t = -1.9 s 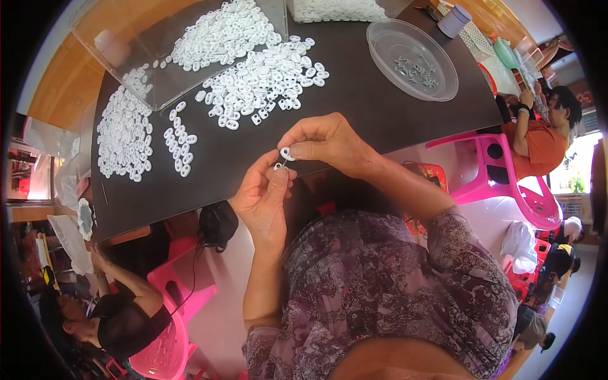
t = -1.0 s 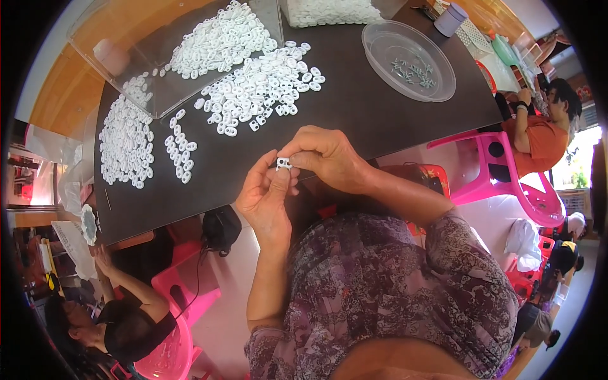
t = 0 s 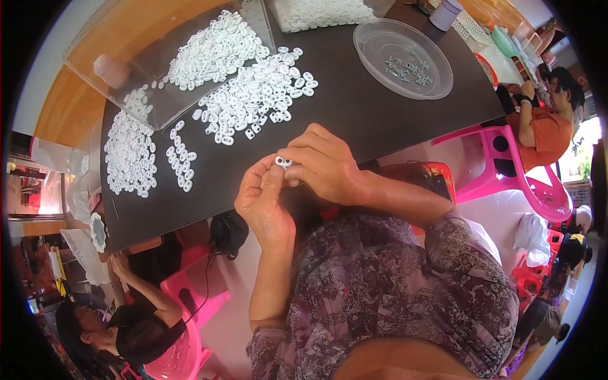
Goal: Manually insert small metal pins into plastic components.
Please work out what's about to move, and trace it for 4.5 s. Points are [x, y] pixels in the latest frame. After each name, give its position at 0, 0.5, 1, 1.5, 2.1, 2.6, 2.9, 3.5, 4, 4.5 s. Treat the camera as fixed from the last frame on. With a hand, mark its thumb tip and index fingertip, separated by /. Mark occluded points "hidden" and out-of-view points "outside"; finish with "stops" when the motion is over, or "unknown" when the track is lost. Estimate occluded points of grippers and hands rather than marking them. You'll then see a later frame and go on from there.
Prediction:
white oval plastic shell: [283, 161] [283, 164] [287, 178] [285, 186] [278, 180] [278, 166] [349, 77] [396, 51] hidden hidden
white plastic insert with metal pin: [284, 167] [284, 172] [287, 184] [288, 194] [281, 185] [278, 170] [348, 79] [395, 53] hidden hidden
white two-hole plastic insert: hidden hidden hidden hidden hidden hidden hidden [251, 141] [267, 147] [269, 152]
left hand: [275, 166]/[274, 157] [277, 171]/[273, 155] [277, 184]/[274, 169] [275, 195]/[274, 179] [269, 188]/[269, 177] [266, 174]/[266, 160] [247, 149]/[245, 137] [248, 143]/[250, 140] [265, 146]/[265, 144] [267, 151]/[268, 151]
right hand: [292, 172]/[289, 159] [292, 173]/[290, 158] [290, 188]/[290, 169] [291, 197]/[289, 178] [283, 187]/[283, 172] [283, 171]/[280, 158] [354, 82]/[354, 73] [399, 52]/[398, 46] outside [299, 100]/[291, 98]

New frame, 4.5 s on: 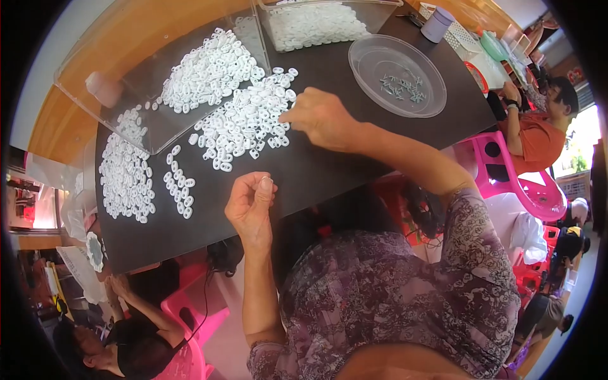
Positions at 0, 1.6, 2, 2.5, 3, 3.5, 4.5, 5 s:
right hand: [295, 123]/[288, 121] [317, 135]/[315, 134] [385, 85]/[382, 82] [381, 87]/[380, 85] [379, 90]/[378, 86] [386, 89]/[382, 86] [390, 88]/[388, 84] [302, 170]/[297, 162]

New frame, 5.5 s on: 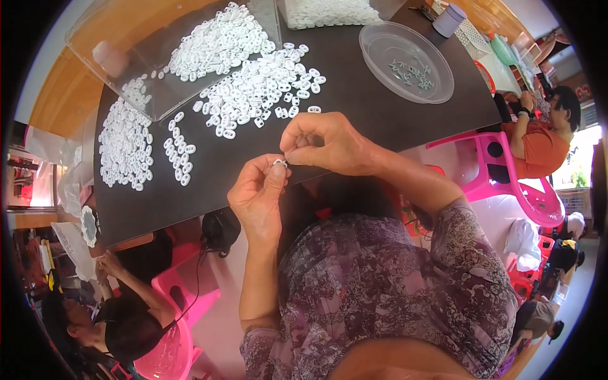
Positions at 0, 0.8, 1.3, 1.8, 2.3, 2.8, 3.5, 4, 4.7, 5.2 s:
white two-hole plastic insert: [279, 163] [278, 168] [277, 170] [279, 170] [276, 167] [274, 167] [272, 159] [270, 156] stops
small metal pin: [286, 160] [285, 165] [284, 167] [282, 167] [281, 167] [279, 167] hidden hidden [273, 152] [272, 154]
left hand: [280, 163]/[280, 159] [278, 167]/[280, 165] [278, 169]/[279, 167] [279, 169]/[279, 167] [277, 168]/[278, 163] [274, 167]/[274, 162] [272, 159]/[273, 154] [270, 155]/[273, 152] [267, 153]/[267, 149] [264, 154]/[264, 150]
right hand: [292, 160]/[290, 149] [291, 167]/[288, 157] [290, 167]/[287, 157] [286, 167]/[285, 159] [284, 160]/[282, 157] [283, 164]/[284, 159] [283, 151]/[282, 147] [277, 150]/[279, 149] [279, 151]/[276, 149] [279, 152]/[272, 149]

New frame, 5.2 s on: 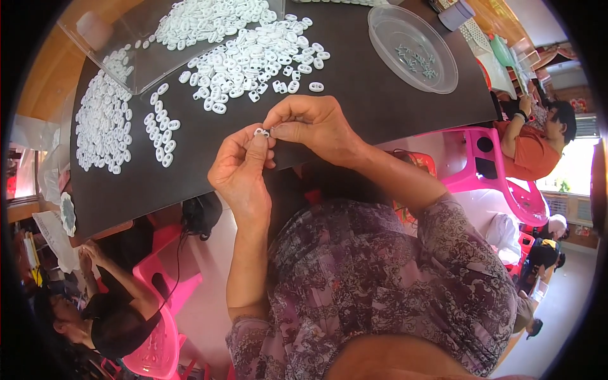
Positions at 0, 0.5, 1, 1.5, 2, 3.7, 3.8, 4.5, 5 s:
white two-hole plastic insert: [261, 133] [264, 135] [269, 137] [265, 141] [268, 145] [258, 142] [259, 142] [255, 143] [253, 142]
small metal pin: [268, 132] [270, 132] [274, 134] [273, 140] [277, 143] [264, 143] [265, 143] [261, 138] [258, 135]
left hand: [259, 132]/[259, 127] [263, 135]/[263, 129] [268, 137]/[268, 131] [264, 142]/[266, 136] [267, 146]/[267, 143] [258, 144]/[257, 142] [259, 144]/[258, 142] [256, 143]/[257, 140] [250, 143]/[250, 134]
right hand: [277, 130]/[269, 127] [280, 130]/[273, 124] [280, 133]/[274, 121] [280, 137]/[273, 123] [285, 139]/[276, 122] [271, 140]/[266, 131] [271, 140]/[266, 131] [270, 141]/[271, 137] [343, 94]/[338, 88]

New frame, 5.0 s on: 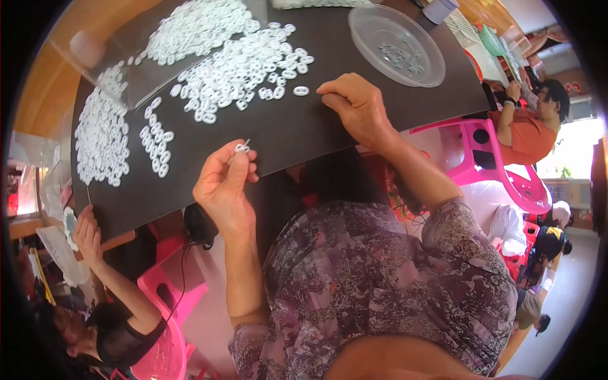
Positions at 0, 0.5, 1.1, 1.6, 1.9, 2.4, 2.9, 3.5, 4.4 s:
white two-hole plastic insert: [242, 149] [256, 145] [261, 143] [264, 145] [262, 147] stops
white oval plastic shell: [301, 91] [300, 94] [281, 121] [271, 129] [265, 132] [262, 138] [260, 144] stops
small metal pin: [247, 142] [261, 140] [265, 138] [266, 139] [265, 141] [262, 146] hidden hidden hidden
left hand: [240, 150]/[239, 142] [252, 145]/[253, 140] [258, 144]/[258, 136] [262, 146]/[262, 138] unknown
right hand: [328, 97]/[323, 91] [305, 96]/[307, 90] [287, 122]/[282, 114] [277, 128]/[272, 121] [275, 131]/[268, 123] [272, 136]/[265, 129] [271, 141]/[264, 137] [268, 143]/[261, 143] [267, 154]/[257, 137]

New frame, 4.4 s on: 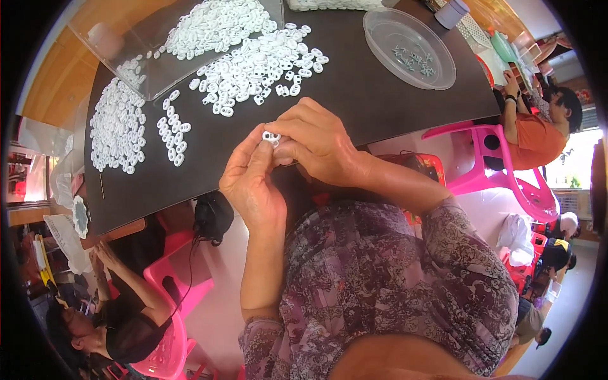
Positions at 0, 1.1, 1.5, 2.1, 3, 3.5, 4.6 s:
white two-hole plastic insert: [274, 143] [271, 153] [266, 155] [266, 157] [266, 167] [259, 164] [243, 168]
white oval plastic shell: [271, 137] [268, 145] [262, 147] [265, 153] [264, 160] [258, 160] [239, 161]
left hand: [263, 142]/[257, 127] [258, 151]/[258, 138] [249, 154]/[251, 142] [250, 160]/[256, 152] [247, 173]/[252, 161] [245, 169]/[252, 160] [228, 174]/[228, 162]
right hand: [281, 147]/[272, 129] [277, 155]/[274, 139] [269, 158]/[267, 140] [269, 159]/[267, 141] [264, 168]/[267, 149] [259, 166]/[260, 150] [249, 176]/[238, 152]

